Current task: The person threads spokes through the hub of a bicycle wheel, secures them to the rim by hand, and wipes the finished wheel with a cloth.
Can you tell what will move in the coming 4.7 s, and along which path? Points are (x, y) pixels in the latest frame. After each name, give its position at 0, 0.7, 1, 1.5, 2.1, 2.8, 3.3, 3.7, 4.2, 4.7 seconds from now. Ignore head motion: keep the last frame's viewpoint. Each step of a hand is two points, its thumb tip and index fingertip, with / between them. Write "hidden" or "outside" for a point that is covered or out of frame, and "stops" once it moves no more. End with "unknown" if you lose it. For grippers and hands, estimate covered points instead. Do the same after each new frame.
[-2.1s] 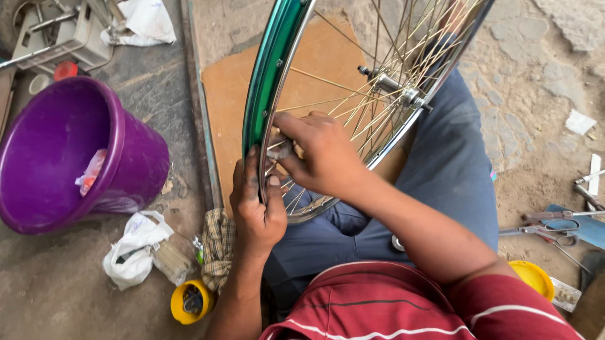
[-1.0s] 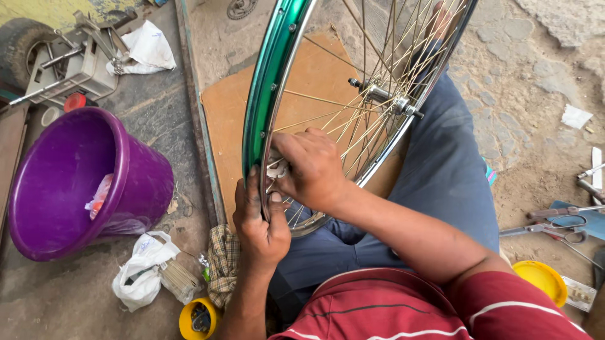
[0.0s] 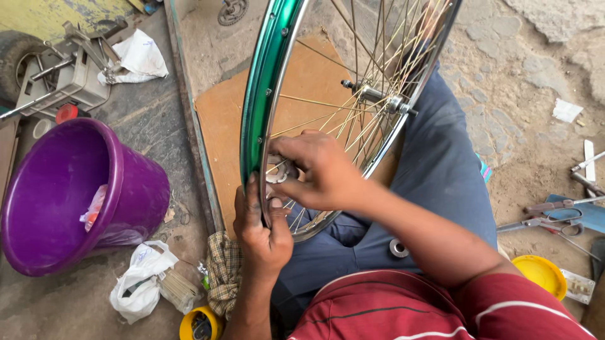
green-rimmed bicycle wheel: (367, 93) (352, 93) (353, 101) (348, 109) (348, 99) (362, 105) (370, 105) (357, 114) (356, 103) (348, 101)
round metal spoke wrench: (278, 172) (295, 146) (260, 154) (252, 156) (271, 161) (280, 160) (278, 154) (255, 167) (257, 154) (266, 179)
left hand: (273, 201)/(256, 171) (259, 187)/(232, 160) (262, 195)/(238, 160) (245, 208)/(232, 168) (263, 200)/(251, 169) (269, 199)/(260, 168) (266, 194)/(258, 163) (242, 207)/(237, 173) (263, 213)/(248, 184) (266, 208)/(252, 180)
right hand: (281, 173)/(277, 151) (299, 142)/(308, 106) (260, 172)/(251, 147) (259, 185)/(249, 137) (272, 172)/(264, 146) (282, 185)/(271, 166) (284, 181)/(276, 162) (262, 199)/(251, 165) (259, 178)/(263, 162) (265, 174)/(266, 175)

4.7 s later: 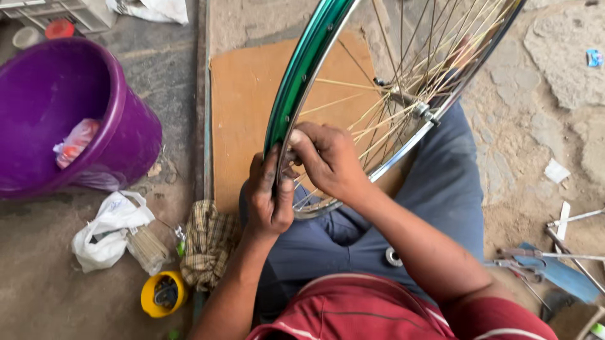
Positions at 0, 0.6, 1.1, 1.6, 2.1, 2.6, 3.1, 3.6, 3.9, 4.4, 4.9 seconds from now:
green-rimmed bicycle wheel: (399, 96) (396, 93) (403, 101) (405, 95) (407, 94) (406, 84) (402, 100) (401, 96) (409, 92) (406, 98) (408, 98)
round metal spoke wrench: (292, 151) (302, 153) (303, 153) (306, 153) (303, 153) (345, 110) (285, 139) (284, 134) (293, 136) (292, 133) (299, 131)
left hand: (288, 179)/(281, 148) (288, 178)/(284, 145) (292, 179)/(287, 148) (291, 179)/(287, 149) (290, 181)/(285, 147) (299, 179)/(281, 150) (277, 167)/(270, 133) (276, 167)/(269, 129) (279, 171)/(267, 131) (286, 161)/(277, 124) (281, 159)/(278, 128)
right hand: (294, 146)/(292, 148) (298, 158)/(297, 124) (301, 174)/(302, 144) (310, 162)/(308, 143) (301, 181)/(299, 163) (332, 132)/(342, 119) (299, 126)/(284, 127) (286, 145)/(285, 115) (284, 150)/(283, 109) (287, 145)/(289, 117) (289, 148)/(290, 117)

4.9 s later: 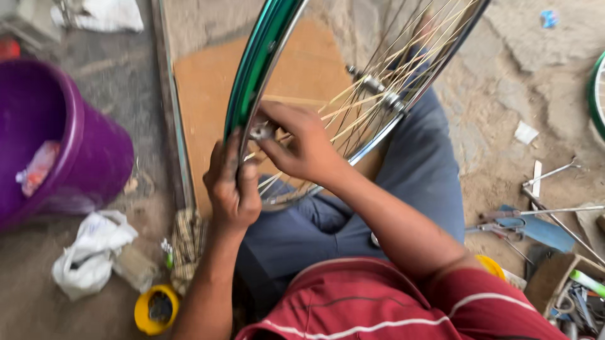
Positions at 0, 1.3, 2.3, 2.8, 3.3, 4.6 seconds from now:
round metal spoke wrench: (261, 130) (255, 129) (252, 133) (259, 144) (258, 146) (279, 118)
left hand: (246, 161)/(238, 129) (250, 161)/(239, 126) (245, 169)/(233, 131) (252, 177)/(241, 141) (256, 181)/(243, 146) (256, 178)/(244, 146)
right hand: (254, 149)/(249, 116) (261, 131)/(248, 131) (262, 131)/(252, 113) (265, 180)/(257, 143) (272, 160)/(256, 141) (285, 140)/(280, 110)

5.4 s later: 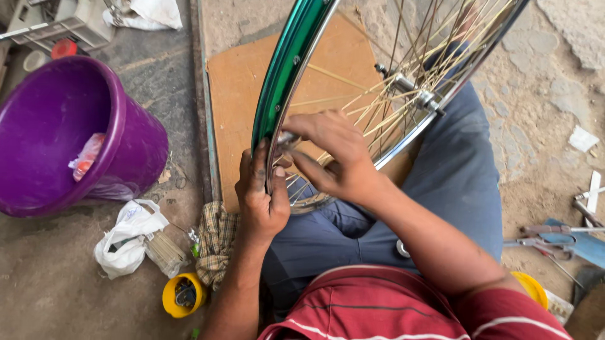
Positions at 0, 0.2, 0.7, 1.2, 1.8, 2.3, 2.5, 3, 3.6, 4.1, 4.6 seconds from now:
green-rimmed bicycle wheel: (399, 83) (400, 82) (403, 88) (410, 83) (417, 82) (416, 81) (413, 84) (419, 92) (413, 96) (412, 94) (403, 91)
round metal spoke wrench: (286, 141) (292, 141) (294, 146) (297, 145) (320, 152) (343, 146) (309, 139) (306, 144) (304, 146) (319, 146) (309, 148)
left hand: (277, 169)/(263, 137) (281, 168)/(269, 136) (282, 171)/(271, 141) (286, 171)/(276, 139) (302, 179)/(295, 146) (300, 176)/(279, 146) (299, 180)/(284, 141) (290, 181)/(287, 145) (283, 181)/(282, 145) (296, 177)/(294, 147) (289, 181)/(288, 148)
right hand: (292, 160)/(287, 133) (290, 143)/(293, 123) (306, 178)/(304, 162) (304, 155)/(299, 119) (308, 153)/(314, 137) (336, 161)/(364, 133) (311, 143)/(311, 121) (295, 149)/(300, 136) (310, 162)/(312, 142) (308, 146)/(299, 121) (302, 144)/(305, 134)

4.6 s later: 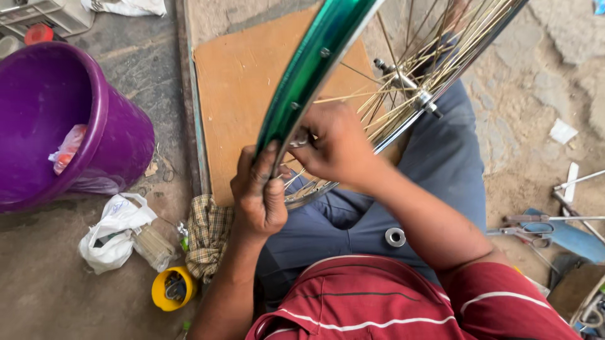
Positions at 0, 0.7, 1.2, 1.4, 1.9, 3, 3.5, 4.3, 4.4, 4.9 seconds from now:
green-rimmed bicycle wheel: (399, 79) (406, 75) (414, 66) (412, 73) (414, 79) (410, 75) (410, 74) (417, 70) (413, 73) (430, 77)
round metal spoke wrench: (301, 140) (291, 130) (305, 144) (294, 135) (291, 154) (288, 142) (297, 143) (288, 147) (288, 135) (301, 134)
left hand: (281, 175)/(278, 140) (273, 175)/(266, 136) (282, 182)/(277, 143) (277, 184)/(271, 145) (279, 192)/(271, 155) (271, 180)/(267, 144) (280, 184)/(275, 145) (275, 179)/(273, 144) (274, 178)/(272, 140) (284, 173)/(284, 139)
right hand: (294, 135)/(296, 125) (284, 160)/(286, 118) (292, 137)/(302, 125) (292, 144)/(307, 123) (291, 150)/(298, 134) (294, 140)/(287, 122) (287, 138)/(304, 129) (297, 166)/(287, 140) (286, 166)/(280, 143) (303, 130)/(296, 118)

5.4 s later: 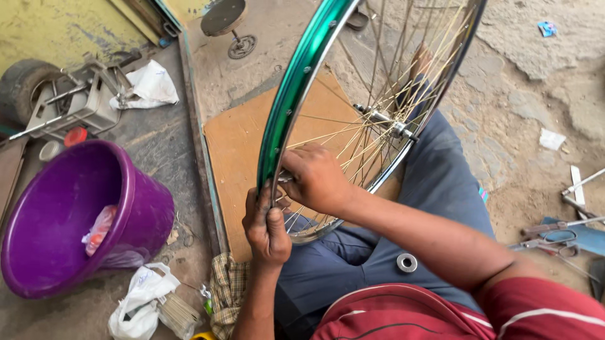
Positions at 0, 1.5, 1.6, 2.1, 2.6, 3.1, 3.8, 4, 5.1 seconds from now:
green-rimmed bicycle wheel: (378, 117) (329, 147) (328, 145) (324, 151) (329, 142) (341, 130) (353, 124) (349, 118) (358, 122)
round metal spoke wrench: (285, 177) (271, 177) (268, 177) (268, 184) (278, 187) (274, 190) (278, 196) (285, 201) (274, 204)
left hand: (276, 204)/(273, 177) (251, 196)/(251, 182) (256, 200)/(254, 182) (255, 202)/(252, 184) (261, 207)/(260, 190) (262, 208)/(260, 191) (264, 213)/(262, 197) (268, 214)/(264, 200) (262, 219)/(262, 201)
right hand: (283, 177)/(282, 162) (278, 186)/(277, 180) (272, 170)/(265, 167) (266, 196)/(259, 170) (274, 199)/(269, 166) (284, 212)/(274, 178) (283, 218)/(275, 185) (286, 204)/(280, 183) (280, 207)/(270, 184)

